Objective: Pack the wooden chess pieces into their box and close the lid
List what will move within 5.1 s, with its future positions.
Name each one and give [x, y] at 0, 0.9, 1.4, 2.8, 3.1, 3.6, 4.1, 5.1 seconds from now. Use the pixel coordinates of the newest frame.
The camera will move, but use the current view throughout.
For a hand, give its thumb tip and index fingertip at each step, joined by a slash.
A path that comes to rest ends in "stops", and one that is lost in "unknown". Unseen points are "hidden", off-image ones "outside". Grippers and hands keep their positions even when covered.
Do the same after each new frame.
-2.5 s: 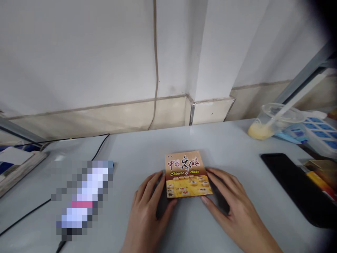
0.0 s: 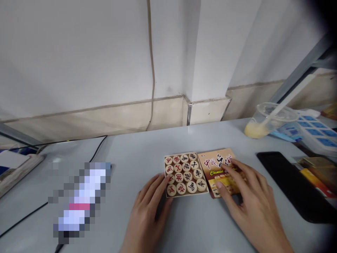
wooden chess piece, red soldier: [171, 190] [171, 190] [171, 190] [172, 190] [172, 190] [170, 191] [185, 213] [184, 207]
wooden chess piece, black soldier: [201, 185] [201, 185] [201, 185] [201, 186] [201, 186] [202, 186] [197, 209] [194, 205]
left hand: [167, 196]/[170, 176] [168, 197]/[170, 177] [166, 196]/[169, 176] [168, 195]/[169, 186] [170, 194]/[170, 186] [167, 198]/[168, 190] [183, 216]/[184, 212] [173, 214]/[188, 200]
right hand: [221, 186]/[224, 166] [208, 196]/[206, 172] [209, 197]/[206, 173] [208, 191]/[202, 181] [207, 191]/[203, 181] [208, 192]/[203, 181] [202, 212]/[199, 210] [203, 206]/[192, 198]

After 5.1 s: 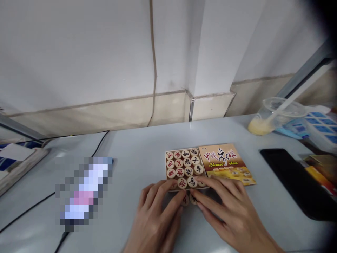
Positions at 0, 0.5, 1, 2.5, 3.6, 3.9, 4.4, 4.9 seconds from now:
wooden chess piece, red cannon: [182, 183] [182, 184] [182, 182] [170, 206] [174, 199] stops
wooden chess piece, black horse: [192, 182] [192, 181] [192, 182] [215, 206] [205, 197] stops
wooden chess piece, red soldier: [171, 173] [171, 173] [171, 173] [171, 173] [171, 173] [171, 173] [172, 175] [167, 180]
wooden chess piece, black soldier: [199, 169] [199, 169] [199, 169] [199, 169] [199, 169] [198, 171] [198, 173] [207, 176]
left hand: [173, 207]/[188, 195] [172, 208]/[188, 193] [174, 205]/[189, 189] [162, 228]/[174, 214] [165, 201]/[175, 187] [172, 194]/[180, 178] [172, 195]/[180, 181] [163, 202]/[174, 186]
right hand: [203, 201]/[192, 192] [203, 200]/[191, 189] [203, 201]/[190, 189] [237, 229]/[214, 218] [224, 203]/[214, 184] [206, 192]/[196, 176] [206, 193]/[194, 179] [218, 201]/[203, 183]

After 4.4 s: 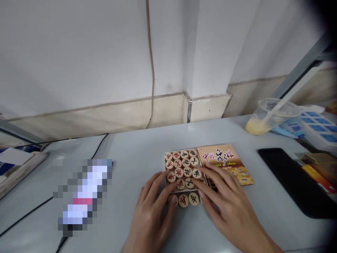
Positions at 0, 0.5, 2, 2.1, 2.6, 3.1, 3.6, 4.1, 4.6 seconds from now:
wooden chess piece, red soldier: [171, 176] [166, 182] [163, 200] stops
wooden chess piece, black soldier: [197, 174] [205, 176] [213, 196] stops
left hand: [171, 196]/[179, 182] [162, 203]/[173, 187] [167, 205]/[165, 192] [167, 205]/[166, 193] [165, 206]/[163, 195] [179, 226]/[185, 211] [166, 210]/[169, 210] [163, 202]/[164, 192] [159, 200]/[159, 191]
right hand: [205, 193]/[193, 179] [217, 201]/[201, 183] [211, 206]/[217, 194] [211, 205]/[216, 195] [212, 208]/[216, 199] [209, 222]/[197, 209] [218, 210]/[216, 215] [223, 206]/[221, 202] [223, 206]/[220, 204]

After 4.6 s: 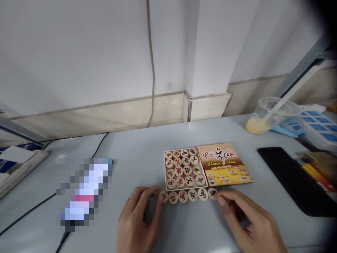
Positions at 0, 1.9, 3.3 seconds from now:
wooden chess piece, red elephant: [179, 171] [184, 210] [184, 211]
wooden chess piece, black cannon: [187, 170] [195, 210] [195, 210]
left hand: [159, 198]/[159, 189] [173, 215]/[175, 221] [169, 169]/[168, 163]
right hand: [222, 204]/[220, 201] [206, 214]/[209, 222] [198, 171]/[193, 166]

